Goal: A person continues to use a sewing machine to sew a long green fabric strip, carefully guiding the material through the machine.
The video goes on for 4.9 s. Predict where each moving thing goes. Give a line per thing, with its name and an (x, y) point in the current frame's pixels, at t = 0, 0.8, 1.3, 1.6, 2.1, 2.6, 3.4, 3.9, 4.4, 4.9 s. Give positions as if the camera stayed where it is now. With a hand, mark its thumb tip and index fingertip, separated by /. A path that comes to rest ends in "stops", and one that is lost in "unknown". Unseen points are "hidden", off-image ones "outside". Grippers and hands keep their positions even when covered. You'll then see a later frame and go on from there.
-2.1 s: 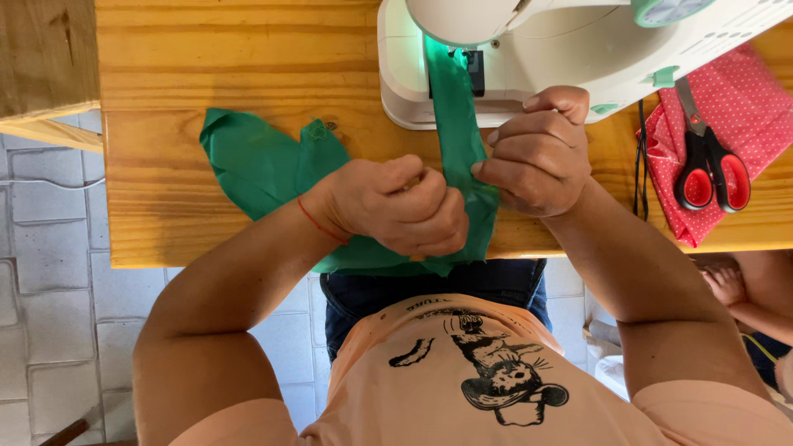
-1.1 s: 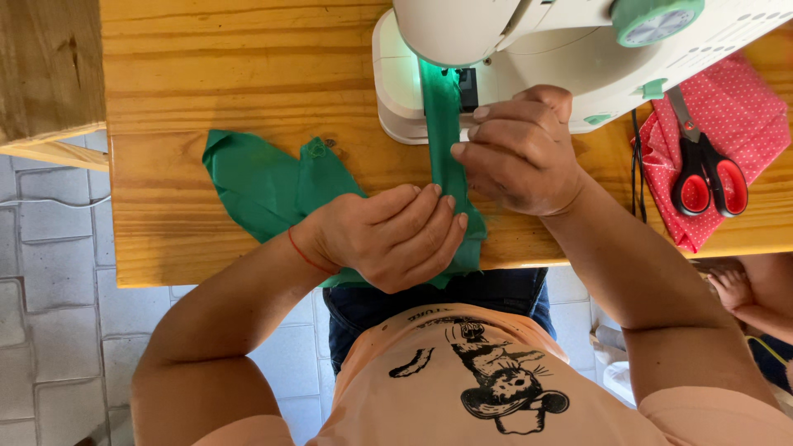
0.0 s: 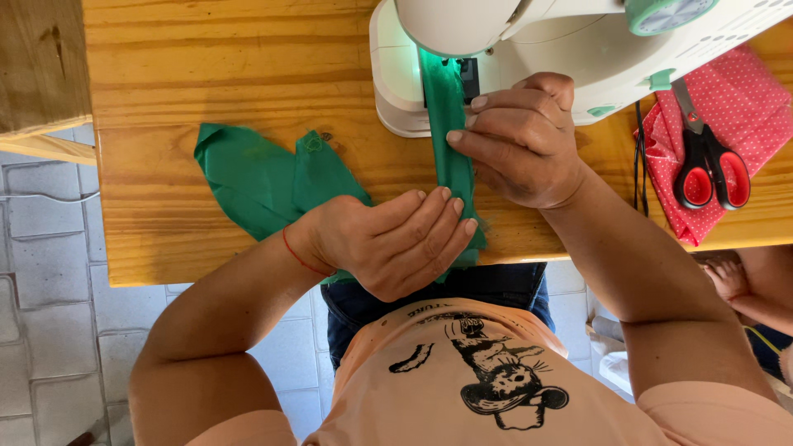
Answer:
long green fabric strip: (460, 183) (458, 186) (447, 161) (450, 195) stops
left hand: (461, 243)/(469, 222) (460, 245)/(476, 224) (457, 236)/(484, 218) (435, 148)/(451, 92) (432, 158)/(450, 92) (431, 148)/(457, 86) (424, 134)/(456, 81) (425, 144)/(456, 75) (420, 143)/(456, 70) (420, 99)/(454, 69)
right hand: (473, 141)/(451, 137) (463, 147)/(443, 162) (472, 165)/(449, 162) (463, 163)/(446, 160) (461, 161)/(450, 159) (459, 160)/(448, 156) (460, 157)/(448, 151) (459, 152)/(447, 147) (459, 147)/(444, 144) (465, 144)/(444, 142)

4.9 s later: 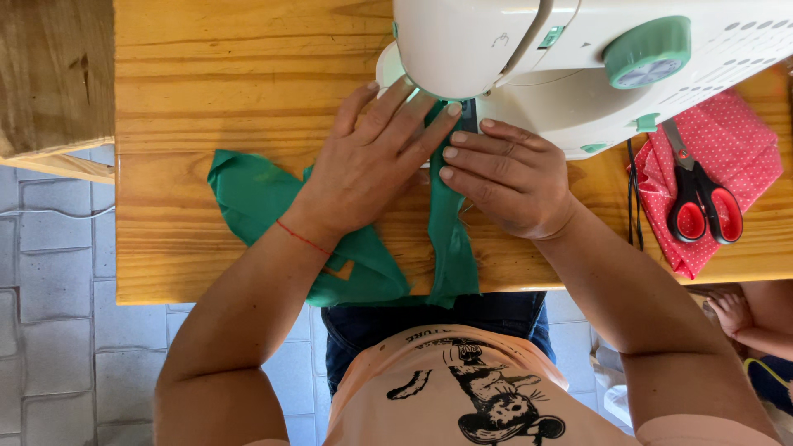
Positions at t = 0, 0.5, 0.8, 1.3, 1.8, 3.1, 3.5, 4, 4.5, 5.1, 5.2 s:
long green fabric strip: (445, 223) (460, 246) (465, 253) (464, 253) (461, 251) (461, 252) (465, 246) (454, 237) (449, 231) stops
left hand: (421, 135)/(454, 109) (442, 227)/(439, 222) (447, 255)/(441, 243) (457, 296)/(455, 283) (461, 308)/(470, 288) (459, 307)/(461, 299) (453, 292)/(467, 285) (426, 161)/(454, 136) (428, 156)/(456, 139) (426, 155)/(457, 132) (427, 155)/(456, 133)
right hand: (463, 178)/(443, 175) (475, 169)/(447, 173) (474, 166)/(448, 171) (479, 170)/(447, 173) (473, 169)/(447, 174) (466, 193)/(445, 203) (472, 206)/(448, 208) (461, 196)/(452, 202) (452, 200)/(444, 201) stops

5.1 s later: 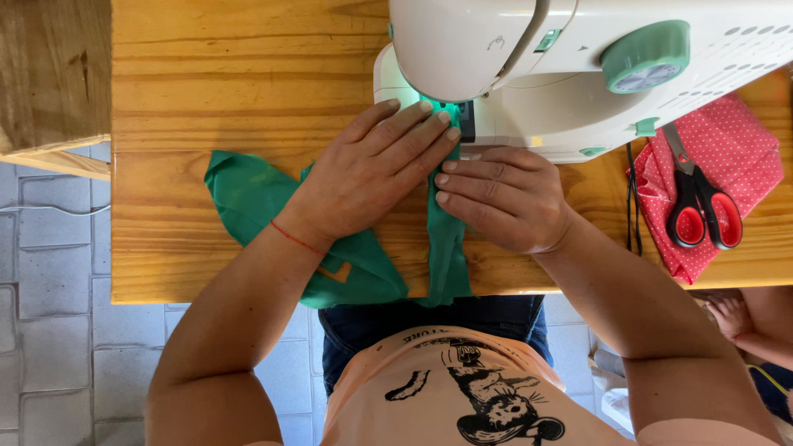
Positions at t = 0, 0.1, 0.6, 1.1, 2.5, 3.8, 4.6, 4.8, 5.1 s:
long green fabric strip: (445, 230) (445, 230) (445, 230) (447, 229) (451, 250) (467, 261) (467, 259) (465, 257) (456, 256)
left hand: (424, 157)/(455, 134) (424, 157)/(454, 135) (422, 156)/(453, 131) (416, 149)/(449, 126) (415, 223)/(419, 183) (458, 274)/(465, 255) (460, 263)/(458, 265) (460, 267)/(464, 264) (451, 269)/(457, 266)
right hand: (450, 199)/(440, 199) (449, 199)/(441, 199) (449, 197)/(441, 195) (450, 191)/(441, 192) (462, 198)/(446, 200) (471, 203)/(448, 201) (471, 207)/(450, 201) (466, 199)/(450, 193) (474, 153)/(458, 146)

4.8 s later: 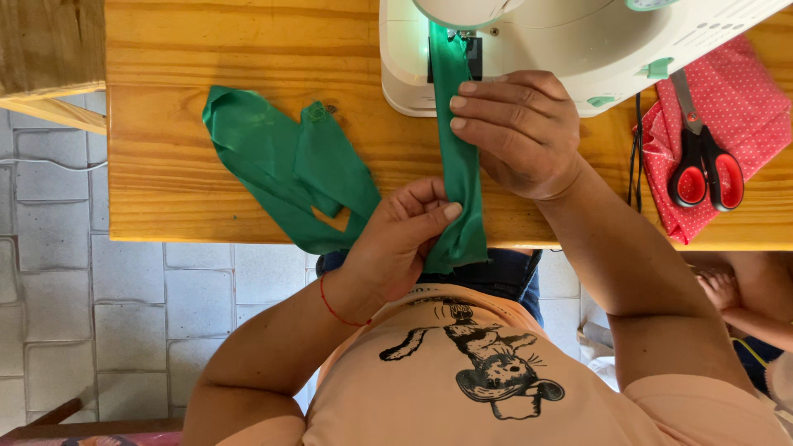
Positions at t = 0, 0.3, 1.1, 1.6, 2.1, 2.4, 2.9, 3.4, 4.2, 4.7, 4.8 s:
long green fabric strip: (466, 196) (456, 195) (462, 208) (459, 211) (461, 219) (447, 212) (450, 203) (449, 208) (459, 152) stops
left hand: (459, 207)/(463, 206) (451, 209)/(457, 207) (460, 234)/(456, 213) (457, 241)/(461, 226) (445, 251)/(456, 269) (462, 280)/(453, 264) (425, 117)/(461, 89) (453, 168)/(485, 130) (471, 224)/(487, 201) stops
right hand: (470, 131)/(454, 126) (481, 87)/(465, 76) (465, 169)/(472, 188) (453, 169)/(469, 182) (454, 166)/(466, 181) (450, 171)/(462, 185) (451, 180)/(459, 190) (459, 190)/(457, 192) (466, 82)/(422, 63) (462, 88)/(426, 74) (462, 91)/(423, 79)

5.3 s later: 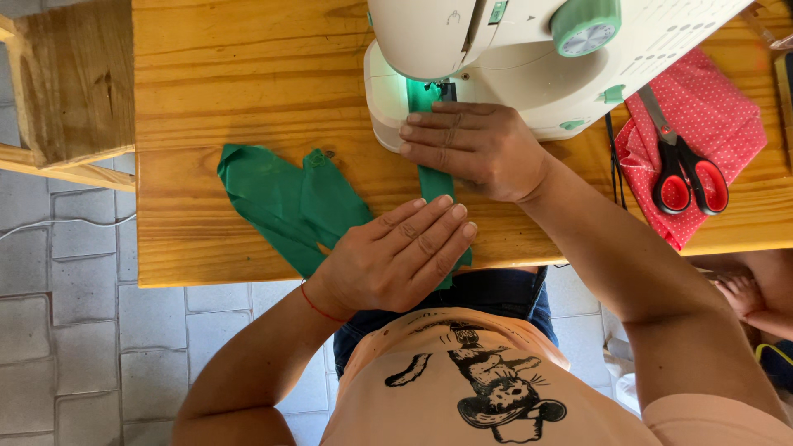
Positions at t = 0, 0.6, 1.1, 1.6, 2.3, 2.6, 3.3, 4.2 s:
long green fabric strip: (436, 186) (443, 237) (441, 234) (439, 232) (440, 232) (439, 233) stops
left hand: (461, 247)/(473, 228) (432, 236)/(445, 174) (420, 191)/(425, 113) (420, 187)/(424, 110) (423, 182)/(423, 106) (415, 152)/(424, 104) (416, 145)/(438, 120) (412, 134)/(436, 110)
right hand: (433, 168)/(402, 148) (445, 213)/(426, 202) (429, 206)/(411, 196) (427, 203)/(409, 195) (428, 201)/(408, 192) (427, 201)/(407, 193) (429, 203)/(405, 204) (424, 202)/(400, 202)

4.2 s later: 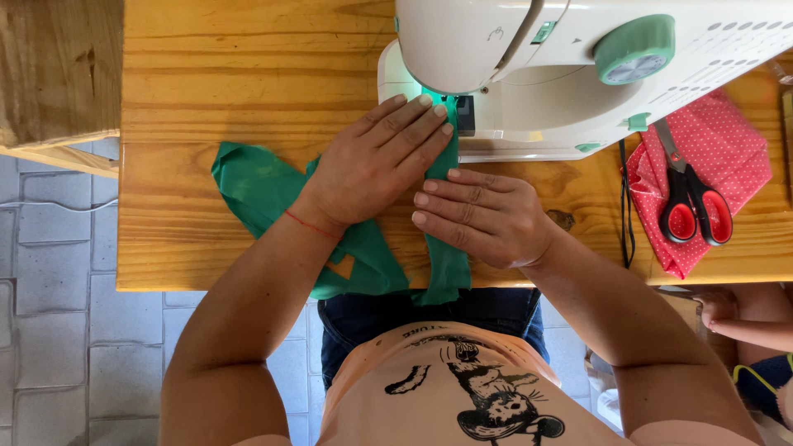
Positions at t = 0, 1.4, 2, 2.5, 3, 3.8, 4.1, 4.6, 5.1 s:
left hand: (427, 149)/(454, 125) (437, 184)/(458, 161) (436, 189)/(458, 163) (439, 182)/(461, 154) (439, 184)/(458, 154) (434, 171)/(457, 144) (434, 166)/(459, 140) (433, 159)/(458, 132) (429, 151)/(456, 127)
right hand: (437, 223)/(411, 220) (452, 241)/(418, 240) (445, 248)/(417, 247) (429, 244)/(412, 244) (434, 240)/(410, 239) stops

